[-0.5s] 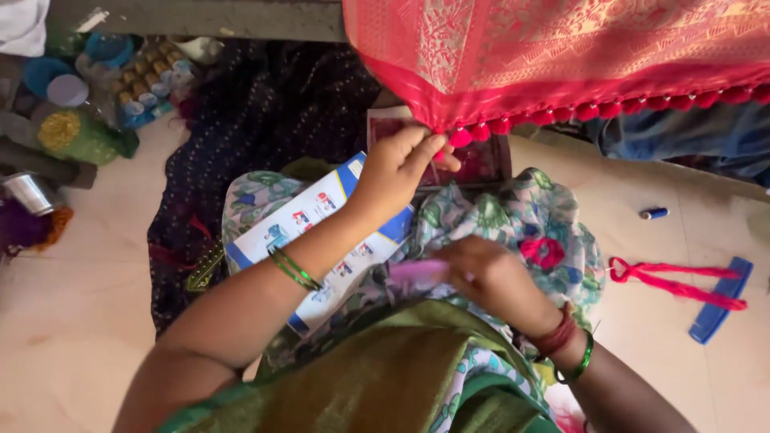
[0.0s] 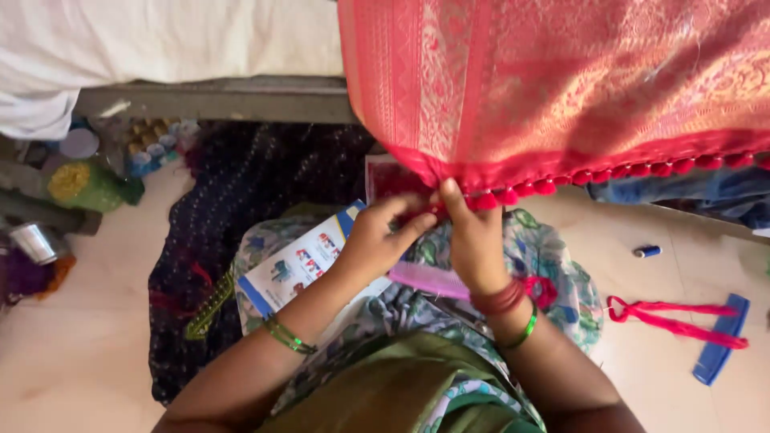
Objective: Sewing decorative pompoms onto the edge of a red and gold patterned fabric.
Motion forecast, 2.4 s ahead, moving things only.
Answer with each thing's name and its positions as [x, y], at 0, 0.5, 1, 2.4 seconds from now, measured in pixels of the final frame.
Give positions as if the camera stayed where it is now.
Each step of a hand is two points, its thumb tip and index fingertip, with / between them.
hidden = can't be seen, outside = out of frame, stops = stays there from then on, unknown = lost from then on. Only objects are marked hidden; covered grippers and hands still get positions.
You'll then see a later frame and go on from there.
red and gold fabric with pompoms: [529, 102] [567, 82] [540, 78] [494, 105]
left hand: [433, 214]/[424, 212] [445, 202]/[453, 203] [437, 200]/[440, 193] [409, 182]/[420, 184]
right hand: [446, 187]/[439, 196] [461, 214]/[452, 209] [737, 63]/[758, 46] unknown

